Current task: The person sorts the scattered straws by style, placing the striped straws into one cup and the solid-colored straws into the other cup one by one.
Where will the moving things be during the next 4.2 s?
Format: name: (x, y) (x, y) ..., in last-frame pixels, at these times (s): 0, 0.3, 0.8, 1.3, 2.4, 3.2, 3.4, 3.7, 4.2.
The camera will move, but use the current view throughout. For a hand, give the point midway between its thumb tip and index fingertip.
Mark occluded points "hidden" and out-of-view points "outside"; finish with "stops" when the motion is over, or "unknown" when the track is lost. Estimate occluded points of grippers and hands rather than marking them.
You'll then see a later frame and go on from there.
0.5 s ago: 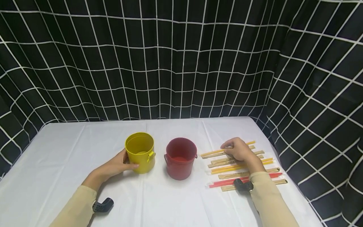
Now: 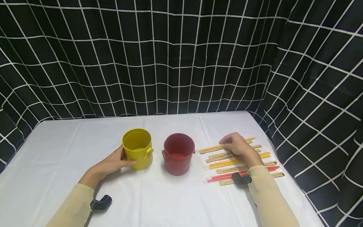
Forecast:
yellow straw in clear wrapper: (227, 144) (227, 145) (228, 143) (231, 126) (240, 108) (222, 109) (207, 107) (186, 113) (169, 125)
right hand: (225, 142) (226, 143) (226, 139) (228, 121) (239, 110) (224, 111) (212, 108) (193, 114) (178, 126)

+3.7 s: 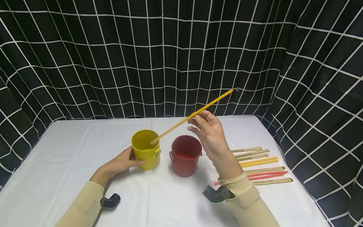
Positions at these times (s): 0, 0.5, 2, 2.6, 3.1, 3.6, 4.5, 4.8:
yellow straw in clear wrapper: (194, 115) (177, 127) (166, 135) stops
right hand: (201, 117) (186, 128) (220, 119) (230, 126) (228, 135) (231, 151) (236, 162) (236, 162)

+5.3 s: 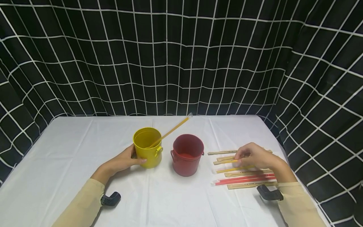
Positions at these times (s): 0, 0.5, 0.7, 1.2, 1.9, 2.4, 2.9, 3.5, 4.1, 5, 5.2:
yellow straw in clear wrapper: (250, 160) (249, 151) (247, 147) (250, 132) (243, 136) (225, 122) (195, 118) (179, 126) (174, 130) (169, 133) (169, 133)
right hand: (239, 158) (238, 147) (241, 140) (250, 130) (251, 129) (237, 115) (210, 114) (194, 121) (190, 125) (195, 122) (199, 119)

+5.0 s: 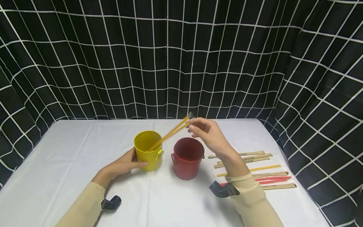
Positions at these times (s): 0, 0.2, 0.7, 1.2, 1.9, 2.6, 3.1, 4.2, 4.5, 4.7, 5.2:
right hand: (196, 125) (200, 122) (228, 129) (242, 139) (241, 143) (237, 145) (238, 147) (237, 149) (237, 150) (238, 150) (234, 153)

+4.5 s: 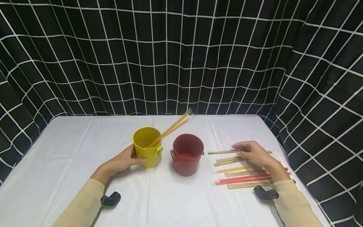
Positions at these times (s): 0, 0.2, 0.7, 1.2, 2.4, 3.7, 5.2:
yellow straw in clear wrapper: (247, 167) (247, 167) (247, 167) (247, 167) (250, 162) (249, 141) (205, 123)
right hand: (237, 146) (237, 146) (233, 149) (239, 161) (243, 159) (248, 139) (210, 122)

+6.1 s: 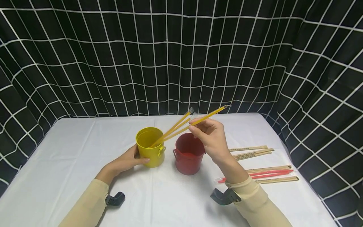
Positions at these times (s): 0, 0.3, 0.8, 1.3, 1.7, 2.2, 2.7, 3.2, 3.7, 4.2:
yellow straw in clear wrapper: (190, 127) (185, 128) (171, 133) stops
right hand: (196, 125) (193, 126) (200, 120) (206, 119) (219, 113) (236, 126) (241, 132) (240, 154) (240, 167) (238, 170)

